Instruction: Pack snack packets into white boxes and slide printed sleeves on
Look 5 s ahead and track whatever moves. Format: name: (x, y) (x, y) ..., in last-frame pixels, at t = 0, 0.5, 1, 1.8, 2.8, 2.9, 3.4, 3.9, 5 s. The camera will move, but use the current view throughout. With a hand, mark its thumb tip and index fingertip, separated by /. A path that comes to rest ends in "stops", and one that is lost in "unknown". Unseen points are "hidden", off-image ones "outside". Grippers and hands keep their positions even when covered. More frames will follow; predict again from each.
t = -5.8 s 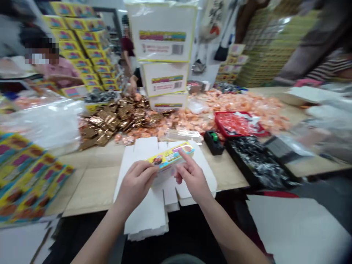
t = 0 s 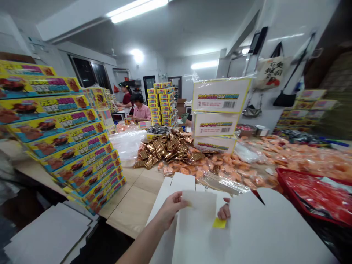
folding snack box, white inside and printed outside: (231, 227) (213, 241) (225, 240) (222, 236) (224, 225) (226, 223) (212, 223) (214, 229) (196, 211)
left hand: (189, 203)/(187, 197) (193, 191)/(192, 192) (198, 203)/(195, 196) (183, 210)/(192, 201) outside (186, 249)/(192, 252) (190, 254)/(192, 261) (195, 251)/(193, 248) (174, 201)/(176, 201)

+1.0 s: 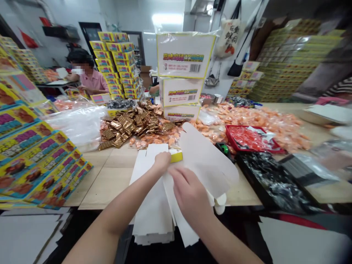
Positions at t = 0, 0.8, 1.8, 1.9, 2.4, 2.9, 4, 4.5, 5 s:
folding snack box, white inside and printed outside: (194, 180) (192, 178) (193, 170) (194, 169) (184, 173) (186, 175) (172, 168) (170, 177) (181, 182)
clear flat plastic packet: hidden hidden hidden hidden hidden hidden hidden (198, 143) (188, 165)
left hand: (173, 162)/(170, 158) (160, 171)/(167, 162) (169, 208)/(176, 205) (166, 195)/(171, 196) (170, 198)/(172, 201) (173, 194)/(172, 193) (152, 167)/(154, 166) (152, 173)/(149, 171) (154, 178)/(151, 170)
right hand: (181, 178)/(171, 167) (186, 178)/(182, 168) (205, 184)/(198, 187) (205, 189)/(201, 185) (187, 218)/(188, 224) (181, 201)/(179, 203) (201, 186)/(195, 185) (206, 140)/(205, 140) (216, 202)/(210, 188)

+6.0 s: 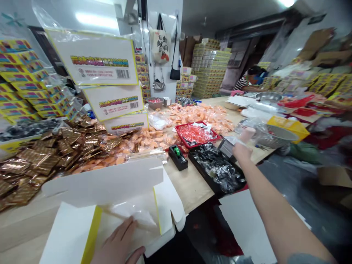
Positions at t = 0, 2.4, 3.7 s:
folding snack box, white inside and printed outside: (121, 209) (135, 208) (133, 203)
clear flat plastic packet: (132, 214) (156, 207) (156, 207)
gold snack packet: hidden (65, 158) (131, 220)
left hand: (141, 245)/(139, 223) (59, 153)/(61, 153) (84, 172)/(90, 175)
right hand: (231, 145)/(233, 146) (153, 201)/(151, 199) (145, 144)/(147, 145)

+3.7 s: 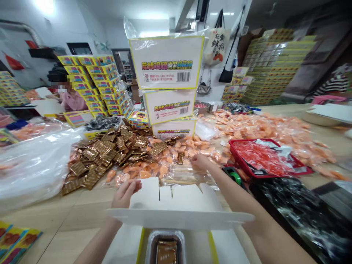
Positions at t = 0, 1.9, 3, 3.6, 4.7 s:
wrapped orange candy: hidden (70, 243) outside outside outside
wrapped orange candy: hidden (231, 162) (208, 249) outside (199, 262)
left hand: (136, 183)/(138, 184) (77, 244)/(78, 232) outside/(168, 261) outside/(175, 260) outside
right hand: (191, 157)/(194, 160) (238, 170)/(237, 163) outside/(209, 253) outside/(198, 257) outside

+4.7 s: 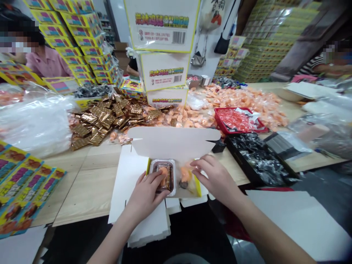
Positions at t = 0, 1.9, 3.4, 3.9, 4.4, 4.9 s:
folding snack box, white inside and printed outside: (174, 165) (173, 167) (173, 195) (171, 169) stops
left hand: (168, 191)/(166, 177) (178, 185)/(191, 179) (149, 205)/(152, 178) (155, 174)/(151, 159) (155, 174)/(152, 161) (153, 171)/(141, 150)
right hand: (194, 170)/(189, 168) (241, 112)/(239, 116) (198, 202)/(195, 181) (205, 154)/(198, 143) (200, 147)/(199, 151) (197, 169)/(196, 157)

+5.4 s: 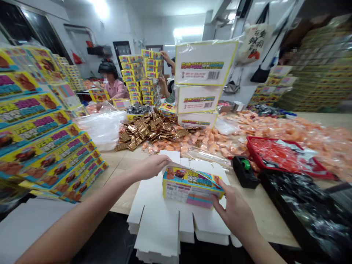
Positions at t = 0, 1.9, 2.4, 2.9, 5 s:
folding snack box, white inside and printed outside: (191, 186) (193, 187) (192, 188) (189, 189) (198, 195)
left hand: (167, 161)/(171, 166) (193, 188)/(209, 179) (196, 191)/(208, 187) (200, 193)/(208, 185) (180, 195)/(188, 191)

